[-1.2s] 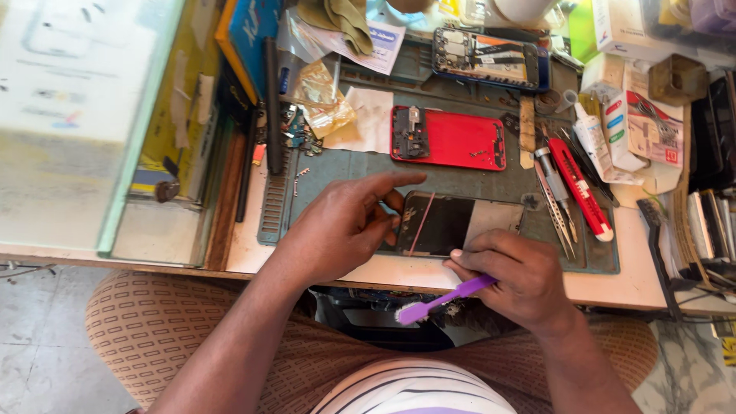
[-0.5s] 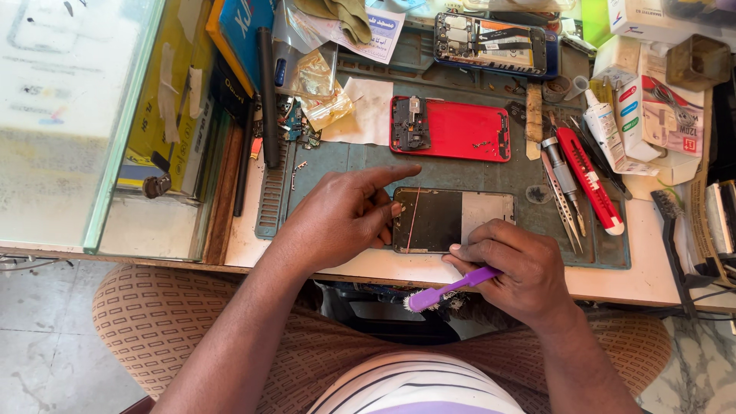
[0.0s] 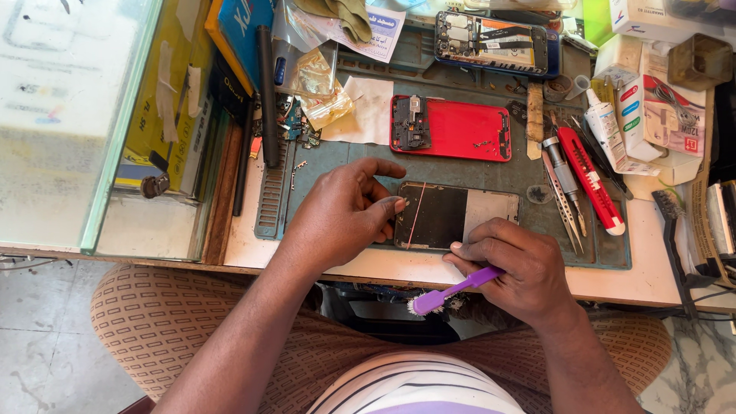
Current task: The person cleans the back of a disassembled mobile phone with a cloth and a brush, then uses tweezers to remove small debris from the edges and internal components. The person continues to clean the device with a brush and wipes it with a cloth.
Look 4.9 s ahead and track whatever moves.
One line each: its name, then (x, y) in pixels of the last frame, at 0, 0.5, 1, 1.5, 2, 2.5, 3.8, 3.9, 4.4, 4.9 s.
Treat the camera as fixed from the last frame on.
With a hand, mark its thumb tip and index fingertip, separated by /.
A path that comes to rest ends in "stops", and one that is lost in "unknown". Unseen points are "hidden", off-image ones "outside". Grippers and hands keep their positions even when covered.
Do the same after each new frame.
disassembled black phone with rubber band: (457, 217) (458, 194) (472, 201) (464, 200) (459, 201) (461, 200) (448, 202) (447, 202) (451, 201) (456, 198)
purple toothbrush: (459, 287) (487, 278) (565, 187) (561, 180) (564, 184) (567, 183) (542, 193) (542, 192) (532, 206) (527, 177)
left hand: (403, 204)/(402, 174) (409, 183)/(420, 155) (420, 171)/(418, 150) (419, 167)/(420, 153) (416, 174)/(419, 159) (417, 171)/(421, 157) (405, 181)/(410, 167) (407, 178)/(412, 165) (406, 169)/(416, 147) (406, 166)/(412, 152)
right hand: (447, 262)/(463, 253) (485, 228)/(501, 214) (514, 199)/(521, 183) (496, 198)/(504, 185) (487, 202)/(496, 189) (489, 199)/(498, 188) (475, 203)/(486, 187) (477, 201)/(488, 185) (483, 203)/(492, 189) (489, 198)/(499, 173)

